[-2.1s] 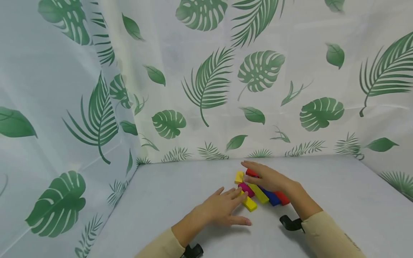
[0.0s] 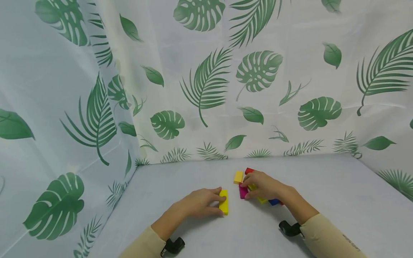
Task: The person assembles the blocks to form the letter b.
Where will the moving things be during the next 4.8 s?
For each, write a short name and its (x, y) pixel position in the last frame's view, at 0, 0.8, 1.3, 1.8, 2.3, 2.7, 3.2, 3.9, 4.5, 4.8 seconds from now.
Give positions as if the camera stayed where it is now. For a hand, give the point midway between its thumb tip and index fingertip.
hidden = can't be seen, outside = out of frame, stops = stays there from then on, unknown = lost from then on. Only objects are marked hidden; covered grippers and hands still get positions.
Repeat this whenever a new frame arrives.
long yellow block: (223, 202) (220, 212) (220, 213) (220, 215) (219, 216) (218, 218) (217, 219) (216, 219) (213, 217) (213, 218)
short magenta block: (243, 191) (234, 193) (231, 193) (229, 194) (226, 195) (223, 197) (219, 198) (216, 197) (213, 196) (213, 196)
left hand: (232, 206) (227, 215) (227, 217) (227, 217) (227, 218) (225, 220) (225, 220) (223, 221) stops
right hand: (249, 193) (241, 195) (238, 195) (237, 195) (233, 197) (230, 198) (227, 199) stops

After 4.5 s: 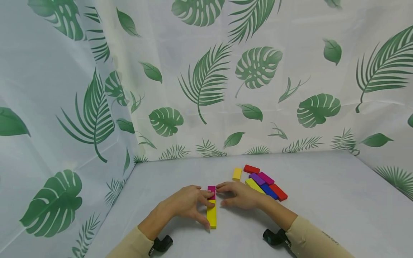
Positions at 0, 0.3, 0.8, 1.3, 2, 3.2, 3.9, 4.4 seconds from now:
short yellow block: (237, 174) (237, 174) (237, 174) (237, 174) (237, 174) (235, 175) (228, 178) (226, 178)
right hand: (224, 197) (225, 195) (225, 183) (222, 169) (232, 171) (240, 175) (234, 179) (233, 179)

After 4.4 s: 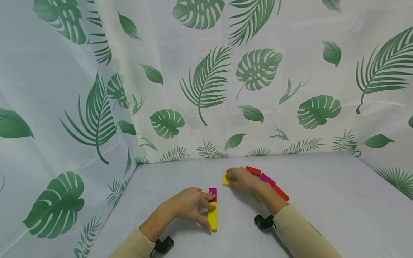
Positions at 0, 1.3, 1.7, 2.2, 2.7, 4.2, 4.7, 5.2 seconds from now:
short yellow block: (226, 179) (218, 181) (217, 181) (215, 182) stops
right hand: (234, 180) (226, 181) (224, 181) (222, 182) stops

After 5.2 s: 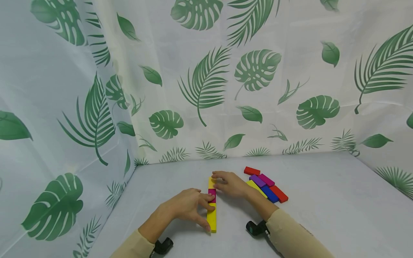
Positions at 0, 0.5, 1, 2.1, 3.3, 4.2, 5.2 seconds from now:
right hand: (219, 182) (221, 175) (228, 172) (246, 176) (257, 185) (259, 191) (253, 191)

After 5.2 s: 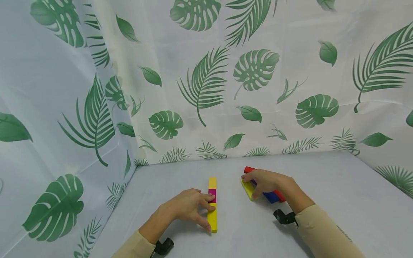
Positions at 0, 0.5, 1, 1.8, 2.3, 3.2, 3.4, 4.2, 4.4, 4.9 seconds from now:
long yellow block: (248, 188) (243, 187) (238, 184) (235, 183) (232, 181) (228, 178) (226, 177) (223, 175) stops
right hand: (253, 190) (247, 187) (242, 185) (239, 184) (237, 183) (233, 180) (231, 179) (227, 176) stops

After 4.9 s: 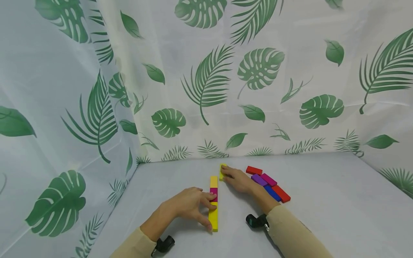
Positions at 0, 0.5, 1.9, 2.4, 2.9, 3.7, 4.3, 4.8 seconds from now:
long yellow block: (223, 172) (221, 171) (217, 169) (216, 169) stops
right hand: (229, 173) (227, 171) (223, 170) stops

